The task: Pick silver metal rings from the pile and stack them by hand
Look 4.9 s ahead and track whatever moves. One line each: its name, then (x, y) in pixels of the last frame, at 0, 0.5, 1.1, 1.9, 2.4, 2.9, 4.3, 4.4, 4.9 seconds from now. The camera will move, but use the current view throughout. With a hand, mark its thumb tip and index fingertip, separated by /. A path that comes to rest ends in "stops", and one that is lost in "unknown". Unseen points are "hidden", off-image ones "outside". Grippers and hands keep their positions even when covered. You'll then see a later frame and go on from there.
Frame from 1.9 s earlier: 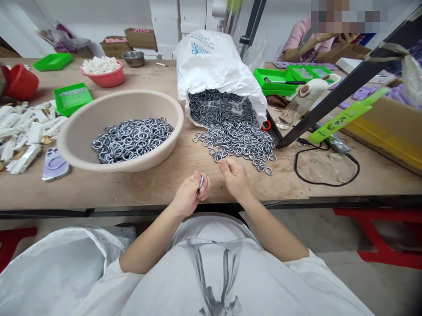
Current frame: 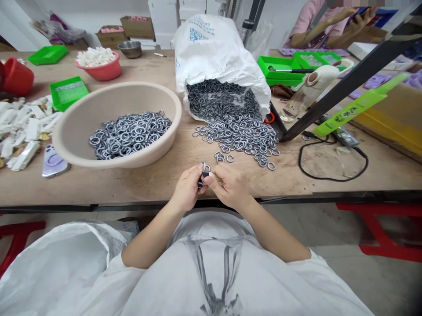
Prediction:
small trimming knife: (209, 175) (218, 154) (213, 164) (210, 173) (221, 153) (224, 151) (218, 157) stops
handful of silver rings: (201, 180) (198, 181) (200, 180) (201, 175) (212, 190) (193, 176) (211, 187) (208, 186) (196, 177)
left hand: (207, 163)/(203, 178) (203, 167)/(198, 183) (204, 163)/(204, 171) (205, 166)/(202, 179) (213, 181)/(208, 196) (198, 167)/(201, 167) (214, 177)/(209, 191) (212, 176)/(209, 189) (199, 161)/(202, 168)
right hand: (206, 177)/(211, 183) (215, 156)/(216, 163) (206, 164)/(206, 171) (208, 174)/(212, 182) (218, 155)/(221, 167) (221, 155)/(221, 153) (216, 159)/(220, 173) (211, 156)/(214, 160) (208, 159)/(212, 164)

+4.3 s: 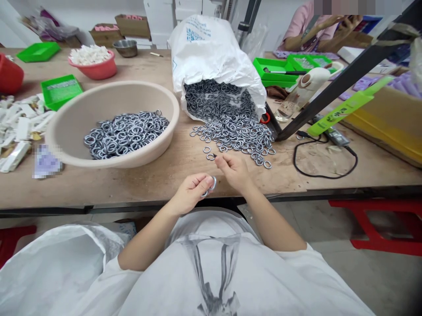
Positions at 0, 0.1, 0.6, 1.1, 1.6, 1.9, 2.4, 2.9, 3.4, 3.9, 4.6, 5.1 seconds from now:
small trimming knife: (216, 156) (214, 153) (216, 155) (216, 158) (210, 175) (215, 155) (207, 147) (224, 156) (222, 157) (217, 159) (211, 171) (220, 158)
handful of silver rings: (210, 186) (206, 184) (194, 176) (199, 177) (197, 177) (205, 187) (132, 131) hidden hidden hidden hidden hidden
handful of silver rings: hidden hidden hidden hidden hidden hidden hidden (210, 158) (210, 162) (204, 165) (205, 168) (213, 181)
left hand: (212, 176)/(208, 190) (211, 175)/(207, 188) (197, 160)/(200, 168) (205, 167)/(202, 176) (204, 169)/(200, 173) (208, 176)/(205, 188) (134, 131)/(137, 130) (136, 139)/(143, 143) (137, 137)/(133, 135) (206, 164)/(204, 176) (207, 165)/(205, 178) (214, 175)/(207, 191)
right hand: (214, 158)/(217, 172) (209, 155)/(212, 159) (206, 159)/(210, 163) (209, 158)/(205, 166) (203, 180)/(208, 187) (215, 157)/(220, 170) (207, 151)/(208, 151) (212, 153)/(216, 159) (212, 157)/(214, 163) (209, 160)/(208, 165) (209, 175)/(207, 185) (220, 160)/(218, 171)

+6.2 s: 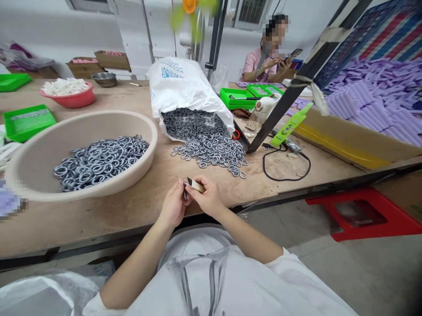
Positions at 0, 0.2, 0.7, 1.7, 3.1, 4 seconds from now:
small trimming knife: (194, 184) (190, 186) (197, 184) (203, 163) (189, 192) (202, 174)
handful of silver rings: (185, 192) (185, 188) (189, 185) (183, 195) stops
left hand: (186, 178)/(188, 188) (184, 180)/(185, 192) (191, 183)/(189, 198) (185, 188)/(188, 198) (185, 185)/(185, 196) (183, 180)/(188, 184)
right hand: (186, 187)/(190, 188) (184, 194)/(186, 188) (186, 187)/(187, 183) (200, 167)/(204, 164) (185, 197)/(198, 204) (191, 175)/(193, 179)

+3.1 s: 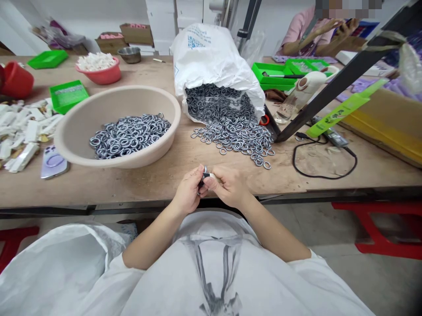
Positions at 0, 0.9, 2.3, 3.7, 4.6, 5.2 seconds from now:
small trimming knife: (208, 175) (223, 158) (209, 172) (212, 160) (205, 177) (217, 145)
handful of silver rings: (202, 177) (199, 178) (202, 174) (203, 177) (201, 184) (199, 185)
left hand: (207, 166)/(204, 178) (203, 162)/(207, 167) (206, 166)/(201, 176) (208, 166)/(207, 178) (204, 162)/(203, 180) (203, 167)/(201, 185)
right hand: (205, 178)/(216, 187) (211, 158)/(212, 162) (203, 175)/(216, 186) (202, 163)/(206, 172) (202, 179)/(211, 186) (215, 147)/(217, 155)

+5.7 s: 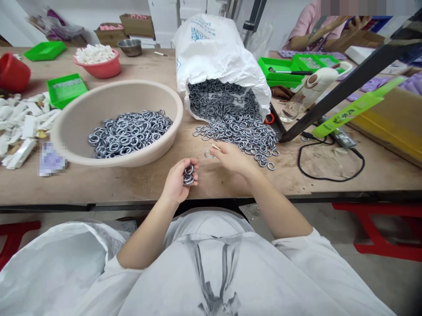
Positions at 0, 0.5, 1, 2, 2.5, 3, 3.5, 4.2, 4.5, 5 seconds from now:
small trimming knife: (216, 147) (213, 163) (209, 174) (203, 140) (227, 144) (227, 163) (225, 170) (213, 177) (222, 156) (220, 161)
handful of silver rings: (189, 175) (202, 185) (203, 183) (188, 178) (198, 177) (197, 171) (206, 185) (204, 184) (202, 187) (202, 178)
left hand: (193, 160)/(196, 163) (209, 163)/(205, 179) (211, 165)/(205, 179) (190, 164)/(192, 167) (208, 162)/(206, 165) (212, 166)/(206, 171) (219, 175)/(213, 183) (214, 173)/(207, 182) (213, 178)/(208, 187) (206, 161)/(206, 168)
right hand: (208, 150)/(210, 157) (204, 165)/(206, 165) (205, 176)/(214, 186) (200, 144)/(203, 140) (212, 145)/(214, 140) (213, 166)/(215, 167) (213, 175)/(212, 172) (208, 181)/(213, 191) (216, 158)/(222, 160) (212, 161)/(213, 169)

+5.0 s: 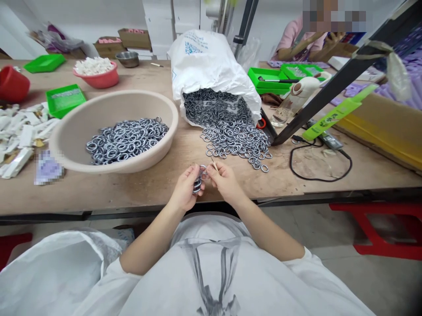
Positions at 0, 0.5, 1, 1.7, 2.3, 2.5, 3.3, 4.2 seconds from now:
small trimming knife: (215, 165) (214, 172) (216, 166) (222, 152) (215, 169) (211, 171) (205, 143) (218, 167)
handful of silver rings: (198, 182) (198, 185) (204, 194) hidden hidden hidden hidden hidden
handful of silver rings: hidden hidden hidden (207, 154) (202, 179) (198, 174) (194, 171) (202, 177)
left hand: (202, 165)/(202, 172) (204, 170)/(202, 183) (209, 179)/(206, 192) (169, 140)/(173, 145) (202, 168)/(202, 183) (199, 164)/(198, 181) (193, 166)/(197, 168) (204, 169)/(204, 178)
right hand: (207, 165)/(209, 173) (209, 173)/(207, 178) (215, 168)/(223, 182) (211, 151)/(210, 157) (206, 170)/(203, 170) (204, 174)/(207, 180) (208, 147)/(208, 146) (205, 166)/(203, 170)

